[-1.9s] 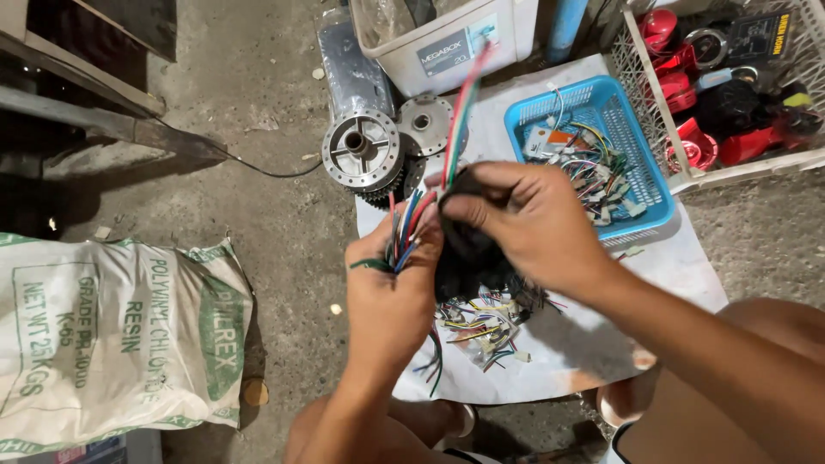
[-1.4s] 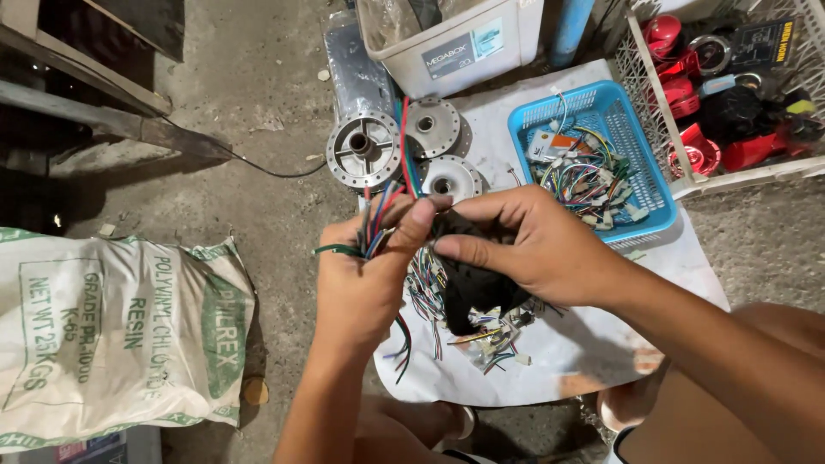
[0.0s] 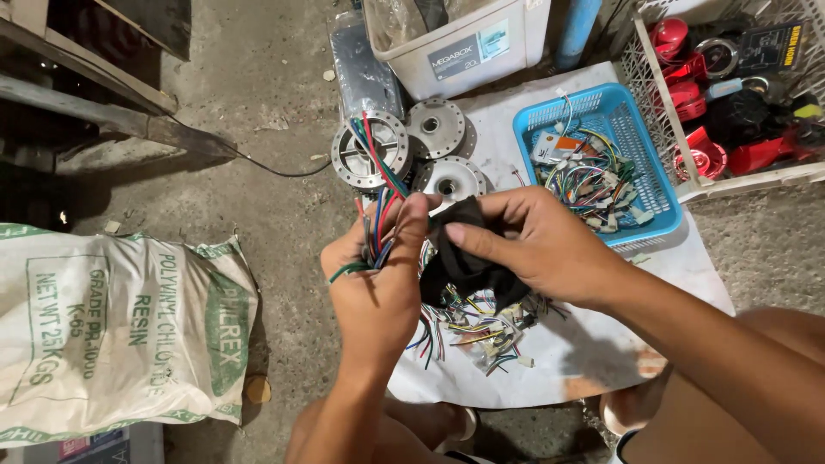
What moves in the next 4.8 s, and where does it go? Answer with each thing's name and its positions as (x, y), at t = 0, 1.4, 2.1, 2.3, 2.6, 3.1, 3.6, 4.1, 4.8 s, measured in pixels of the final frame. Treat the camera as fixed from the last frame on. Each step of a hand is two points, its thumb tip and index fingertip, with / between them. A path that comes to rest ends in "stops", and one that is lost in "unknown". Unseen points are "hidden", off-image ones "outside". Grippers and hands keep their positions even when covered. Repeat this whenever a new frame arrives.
black cloth rag: (467, 264) (468, 282) (472, 286) (477, 278) (513, 225) (588, 225) (643, 242) (566, 269) (455, 273)
multicolored wire harness with white connectors: (384, 226) (381, 236) (383, 231) (399, 230) (420, 249) (498, 219) (597, 183) (525, 185) (368, 247)
left hand: (421, 209)/(429, 199) (410, 225)/(434, 226) (413, 224)/(427, 207) (436, 228)/(442, 210) (456, 240)/(469, 235) (548, 225)/(537, 198) (637, 172)/(616, 170) (508, 117)/(542, 133) (348, 219)/(369, 218)
right hand: (459, 238)/(455, 257) (444, 264)/(429, 258) (450, 272)/(436, 246) (453, 253)/(462, 248) (506, 187)/(477, 142) (606, 156)/(581, 141) (654, 186)/(649, 177) (527, 250)/(547, 244) (420, 229)/(441, 263)

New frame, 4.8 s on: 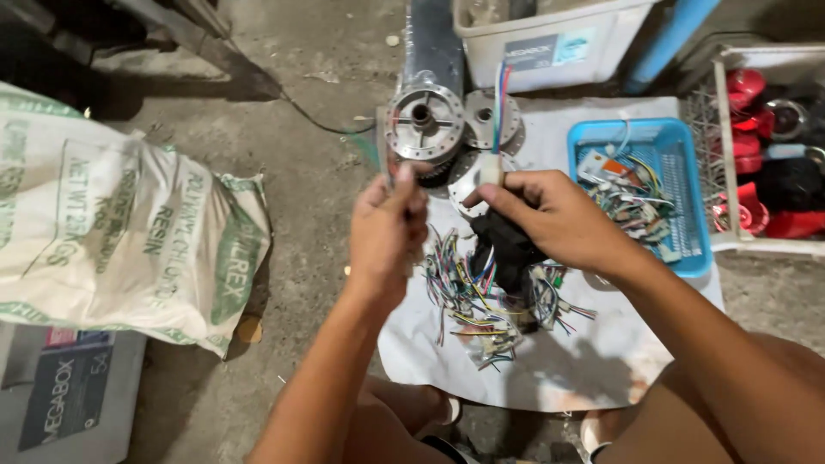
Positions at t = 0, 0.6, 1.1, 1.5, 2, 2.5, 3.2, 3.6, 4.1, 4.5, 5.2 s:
black cloth rag: (508, 245) (509, 260) (554, 202) (589, 196) (641, 155) (570, 245) (637, 177) (566, 240) (622, 175) (528, 220) (560, 235)
multicolored wire harness with white connectors: (419, 200) (457, 180) (527, 202) (548, 208) (520, 207) (491, 225) (525, 225) (486, 221) (488, 212) (448, 200) (466, 198)
left hand: (403, 167)/(423, 172) (477, 196)/(487, 189) (533, 227)/(547, 192) (549, 233)/(570, 187) (534, 225)/(548, 214) (501, 219)/(518, 258) (568, 246)/(582, 227) (530, 238)/(542, 217) (524, 226)/(526, 200) (504, 208)/(493, 185) (524, 213)/(512, 203)
right hand: (482, 193)/(494, 232) (491, 237)/(479, 225) (563, 190)/(560, 132) (595, 156)/(575, 150) (723, 110)/(688, 114) (551, 214)/(545, 219) (663, 122)/(657, 132) (565, 198)/(545, 183) (702, 91)/(661, 101) (573, 185)/(533, 233) (570, 180)/(537, 177)

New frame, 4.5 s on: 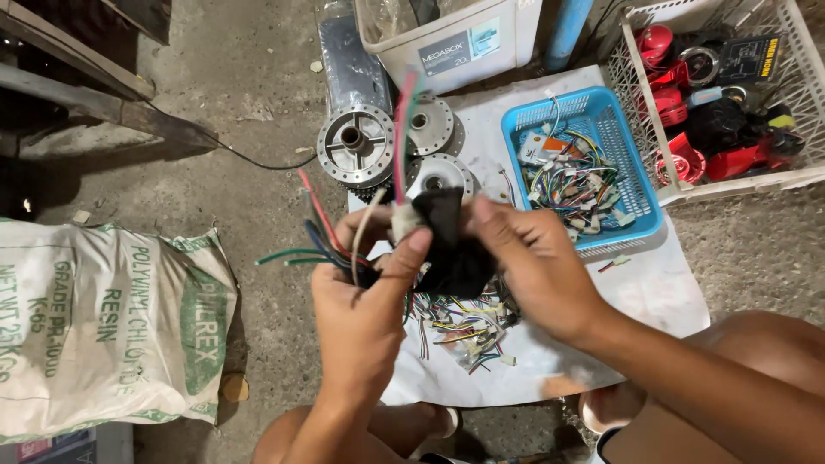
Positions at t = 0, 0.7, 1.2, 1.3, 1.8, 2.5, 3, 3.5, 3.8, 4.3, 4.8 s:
black cloth rag: (451, 247) (484, 257) (461, 276) (468, 273) (490, 222) (472, 284) (482, 259) (481, 297) (470, 303) stops
multicolored wire harness with white connectors: (367, 245) (382, 241) (382, 245) (382, 243) (385, 242) (365, 256) (379, 249) (384, 253) (363, 253) (359, 262) (355, 260)
left hand: (422, 243)/(410, 221) (437, 245)/(428, 236) (431, 254)/(418, 236) (430, 255)/(417, 235) (443, 251)/(427, 239) (433, 261)/(414, 247) (413, 232)/(419, 219) (436, 247)/(428, 208) (421, 244)/(433, 230) (428, 248)/(434, 240) (406, 259)/(427, 243)
right hand: (481, 209)/(462, 258) (479, 204)/(456, 203) (486, 246)/(445, 239) (464, 237)/(447, 237) (498, 185)/(478, 185) (447, 253)/(432, 200) (477, 198)/(481, 235) (468, 220)/(488, 284) (434, 273)/(405, 237) (449, 239)/(434, 278) (459, 243)/(467, 282)

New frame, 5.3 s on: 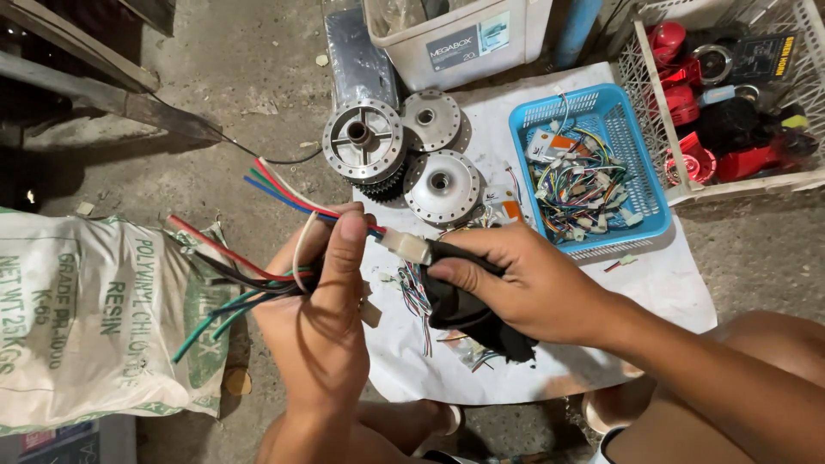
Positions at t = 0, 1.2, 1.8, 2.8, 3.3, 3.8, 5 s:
black cloth rag: (470, 307) (468, 323) (491, 255) (652, 240) (626, 227) (499, 240) (476, 265)
multicolored wire harness with white connectors: (309, 258) (299, 251) (427, 238) (611, 167) (574, 149) (433, 167) (361, 227)
left hand: (349, 227)/(365, 219) (335, 214)/(340, 200) (467, 228)/(456, 211) (644, 170)/(646, 171) (582, 127)/(601, 127) (452, 165)/(454, 156) (373, 229)/(389, 205)
right hand: (438, 274)/(441, 294) (440, 270)/(451, 319) (485, 212)/(476, 253) (677, 192)/(652, 212) (628, 187)/(610, 194) (462, 275)/(477, 236) (440, 273)/(449, 274)

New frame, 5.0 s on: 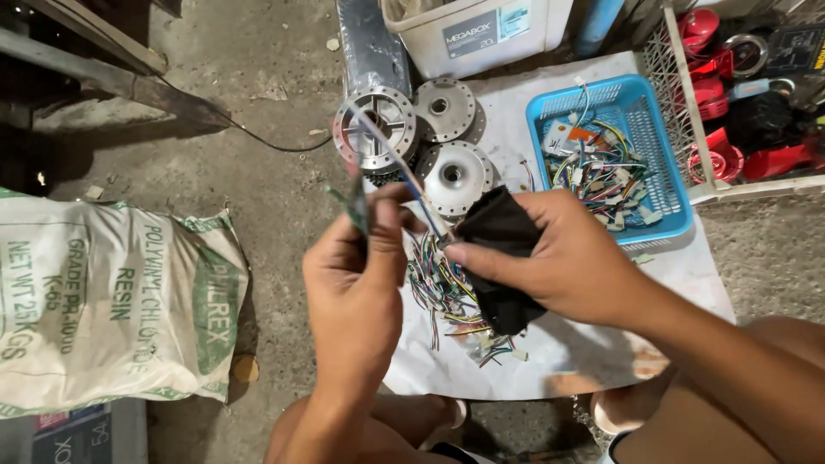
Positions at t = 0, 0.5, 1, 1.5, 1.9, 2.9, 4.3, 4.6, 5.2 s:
black cloth rag: (500, 255) (518, 211) (486, 258) (520, 212) (524, 220) (480, 281) (496, 249) (491, 254) (498, 248)
multicolored wire harness with white connectors: (380, 213) (362, 211) (392, 220) (345, 221) (340, 229) (379, 232) (412, 224) (401, 217) (398, 212)
left hand: (393, 214)/(410, 190) (406, 204)/(413, 195) (445, 217)/(454, 205) (408, 212)/(418, 197) (406, 219)/(409, 208) (452, 231)/(444, 230) (446, 219)/(458, 234) (439, 211)/(441, 232) (451, 216)/(448, 228)
right hand: (462, 263)/(471, 264) (565, 131)/(480, 139) (483, 220)/(493, 265) (522, 174)/(523, 118) (511, 221)/(531, 184) (481, 251)/(481, 272) (475, 256)/(478, 230) (480, 217)/(477, 234) (489, 231)/(478, 215)

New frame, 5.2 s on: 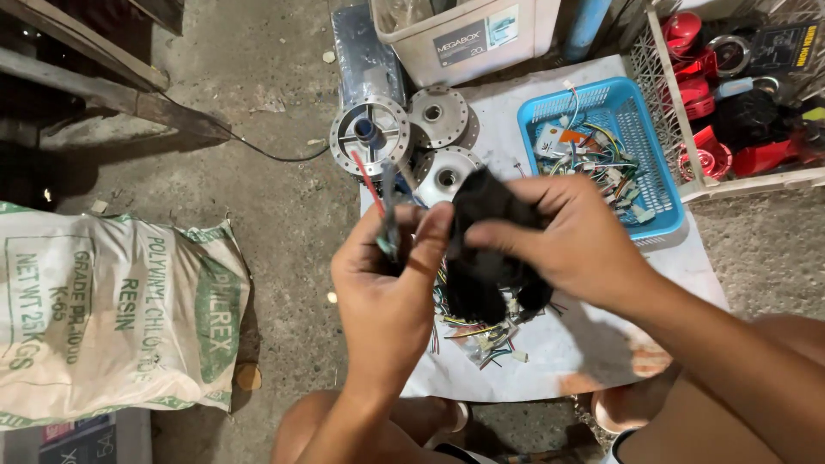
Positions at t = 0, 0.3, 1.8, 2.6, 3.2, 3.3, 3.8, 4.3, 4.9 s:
black cloth rag: (490, 251) (493, 258) (548, 165) (503, 228) (505, 229) (506, 233) (525, 213) (518, 195) (530, 182)
multicolored wire harness with white connectors: (391, 219) (394, 226) (417, 243) (429, 256) (460, 278) (463, 276) (389, 249) (355, 255) (407, 251)
left hand: (441, 221)/(439, 232) (450, 234)/(447, 237) (475, 249)/(477, 237) (457, 238)/(451, 218) (459, 236)/(454, 211) (461, 235)/(459, 208) (459, 252)/(462, 239) (411, 244)/(416, 238) (468, 247)/(467, 237)
right hand: (480, 235)/(470, 220) (476, 233)/(469, 241) (555, 114)/(548, 108) (486, 216)/(479, 209) (486, 213)/(479, 209) (484, 212)/(480, 234) (506, 172)/(495, 176) (552, 154)/(517, 140) (582, 109)/(544, 130)

